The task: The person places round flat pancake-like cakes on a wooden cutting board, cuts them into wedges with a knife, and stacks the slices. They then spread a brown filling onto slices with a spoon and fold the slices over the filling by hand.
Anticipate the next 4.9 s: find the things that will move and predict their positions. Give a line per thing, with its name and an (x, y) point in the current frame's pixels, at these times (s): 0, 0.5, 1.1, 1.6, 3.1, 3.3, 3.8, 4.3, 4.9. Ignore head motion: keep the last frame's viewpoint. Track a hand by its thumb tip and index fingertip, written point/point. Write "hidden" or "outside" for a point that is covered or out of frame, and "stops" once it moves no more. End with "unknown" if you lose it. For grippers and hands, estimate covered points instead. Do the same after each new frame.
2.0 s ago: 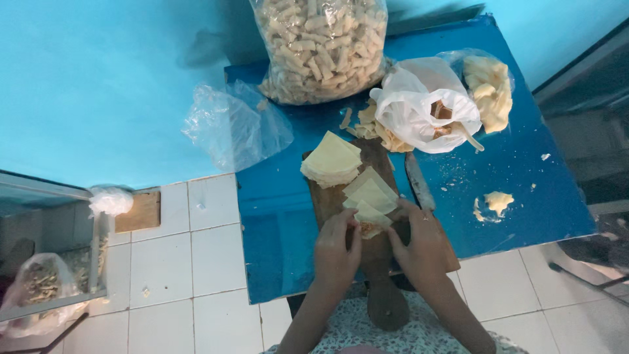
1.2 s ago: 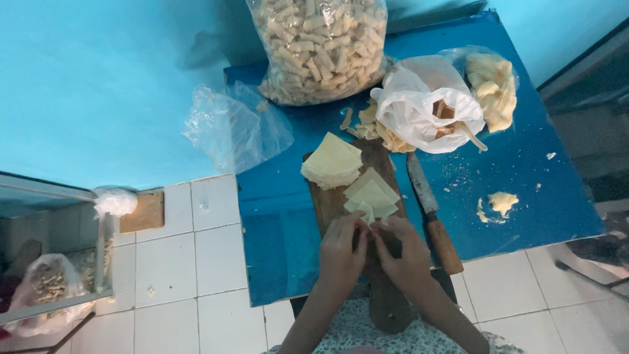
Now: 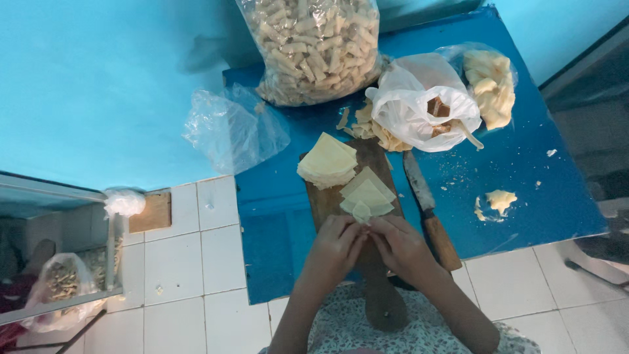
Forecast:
left hand: (360, 240)/(360, 228) (356, 238)/(360, 228) (359, 230)/(360, 226) (359, 233)/(362, 225) (358, 227)/(357, 222) (357, 228)/(357, 219) (357, 223)/(356, 213) (353, 215)/(352, 206) (364, 220)/(357, 199)
right hand: (373, 236)/(372, 223) (373, 234)/(375, 216) (375, 236)/(371, 218) (376, 234)/(367, 211) (374, 231)/(368, 210) (375, 227)/(367, 208) (374, 222)/(367, 206) (376, 227)/(369, 210) (374, 212)/(379, 181)

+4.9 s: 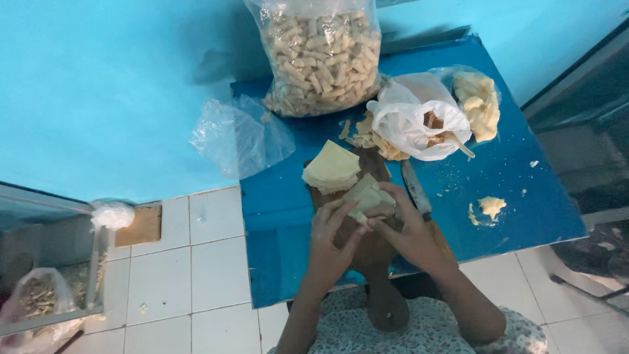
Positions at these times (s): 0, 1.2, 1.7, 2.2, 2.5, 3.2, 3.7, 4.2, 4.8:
small pale plastic spoon: (456, 142) (456, 142) (443, 129) (451, 130) (456, 131) (385, 204) (376, 208) (397, 202) (456, 142)
left hand: (362, 229)/(356, 208) (360, 215)/(350, 202) (348, 211)/(340, 199) (348, 212)/(336, 198) (346, 210)/(338, 203) (348, 210)/(344, 194) (352, 213)/(345, 195) (354, 214)/(348, 197) (357, 208)/(355, 206)
right hand: (371, 222)/(376, 191) (458, 120)/(472, 96) (447, 124)/(448, 103) (471, 113)/(491, 97) (480, 116)/(500, 99) (399, 201)/(408, 183) (404, 223)/(398, 212) (432, 211)/(442, 202) (427, 198)/(440, 172)

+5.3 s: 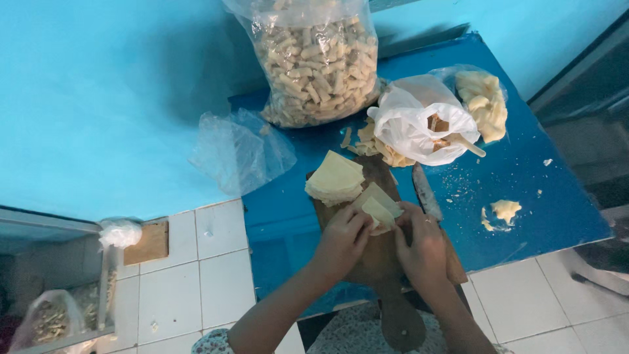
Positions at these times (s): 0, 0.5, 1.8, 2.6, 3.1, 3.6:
thin pale pancake wedge: (378, 214) (374, 212) (370, 214) (368, 213) stops
left hand: (370, 228)/(368, 223) (371, 229)/(370, 223) (359, 240)/(368, 229) (360, 232)/(365, 225) (359, 227)/(360, 223) (362, 233)/(360, 225)
right hand: (395, 228)/(401, 206) (385, 227)/(399, 204) (387, 242)/(386, 214) (379, 235)/(370, 220) (381, 226)/(366, 201) (376, 232)/(367, 208)

